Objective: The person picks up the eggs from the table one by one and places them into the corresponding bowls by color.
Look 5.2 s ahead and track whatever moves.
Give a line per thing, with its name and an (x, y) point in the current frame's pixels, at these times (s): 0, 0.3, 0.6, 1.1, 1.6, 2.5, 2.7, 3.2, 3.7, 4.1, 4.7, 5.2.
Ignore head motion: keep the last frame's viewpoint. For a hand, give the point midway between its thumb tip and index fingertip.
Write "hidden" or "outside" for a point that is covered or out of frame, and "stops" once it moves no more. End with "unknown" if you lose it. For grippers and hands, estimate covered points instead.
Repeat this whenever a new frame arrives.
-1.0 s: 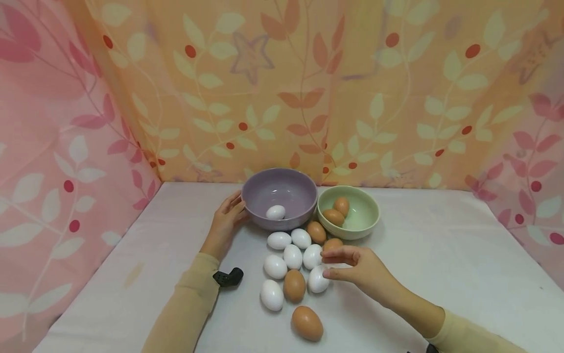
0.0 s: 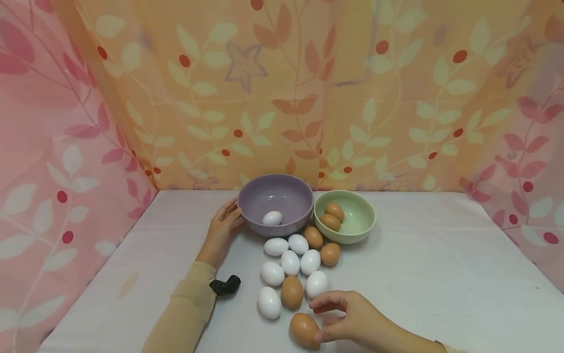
brown egg: (306, 330) (304, 330) (302, 334) (298, 339) (305, 268) (329, 204) (329, 204) (328, 205) (328, 208) (327, 210) (327, 215) (330, 215)
right hand: (311, 322) (307, 332) (302, 336) (292, 339) (303, 265) (328, 200) (328, 200) (327, 201) (327, 205) stops

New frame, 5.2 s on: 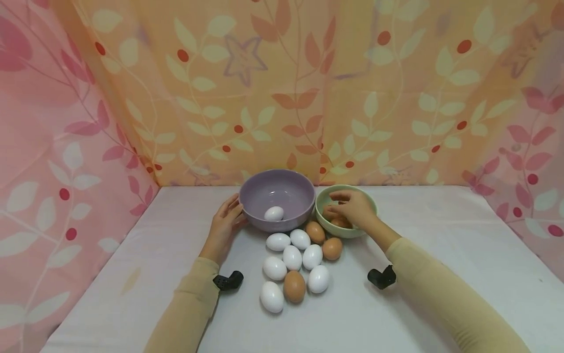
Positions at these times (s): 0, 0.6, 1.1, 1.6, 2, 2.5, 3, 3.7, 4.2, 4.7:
white egg: (319, 279) (319, 279) (319, 279) (319, 279) (319, 279) (319, 280) (319, 289) (321, 295) (321, 284) (293, 235)
right hand: (328, 203) (329, 239) (328, 262) (325, 270) (322, 275) (319, 278) (319, 283) (317, 293) (318, 281) (292, 232)

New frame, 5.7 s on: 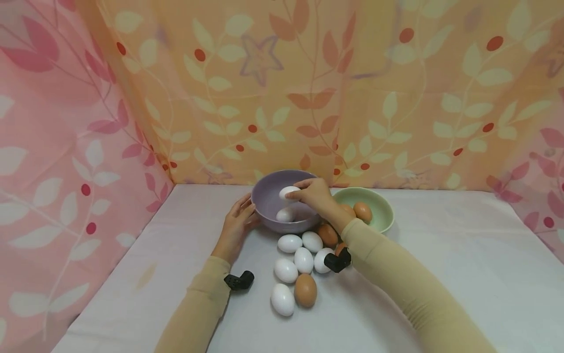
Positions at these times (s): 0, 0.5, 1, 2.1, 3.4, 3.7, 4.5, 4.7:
white egg: (290, 194) (287, 196) (288, 200) (288, 208) (287, 202) stops
right hand: (288, 192) (285, 194) (286, 200) (286, 208) (311, 246) (313, 262) (307, 284) (305, 287)

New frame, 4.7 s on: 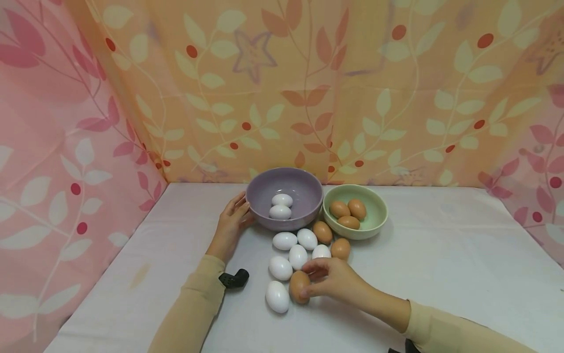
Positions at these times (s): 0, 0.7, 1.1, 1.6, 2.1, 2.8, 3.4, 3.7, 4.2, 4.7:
brown egg: (300, 287) (299, 287) (302, 279) (323, 236) (338, 214) (339, 206) (336, 210) stops
right hand: (300, 284) (295, 289) (298, 279) (321, 234) (337, 212) (338, 204) (334, 209) (334, 211) (335, 211) (333, 205)

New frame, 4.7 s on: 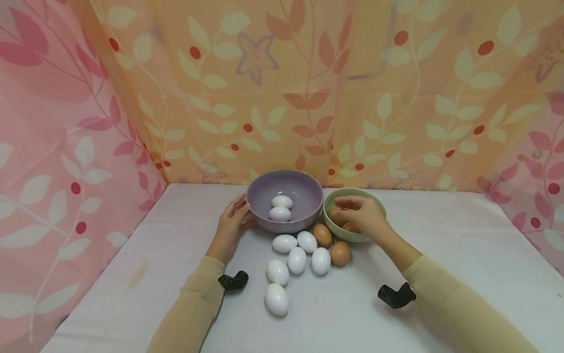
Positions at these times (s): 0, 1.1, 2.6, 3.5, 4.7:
white egg: (321, 261) (321, 261) (315, 268) (314, 274) (292, 214)
right hand: (334, 208) (325, 249) (310, 272) (309, 272) (290, 210)

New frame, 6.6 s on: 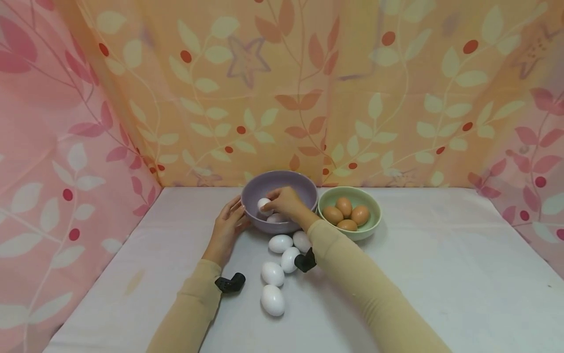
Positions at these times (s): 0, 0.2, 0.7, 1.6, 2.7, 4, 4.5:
right hand: (262, 205) (262, 206) (264, 209) (288, 203) (303, 245) (295, 257) (291, 264)

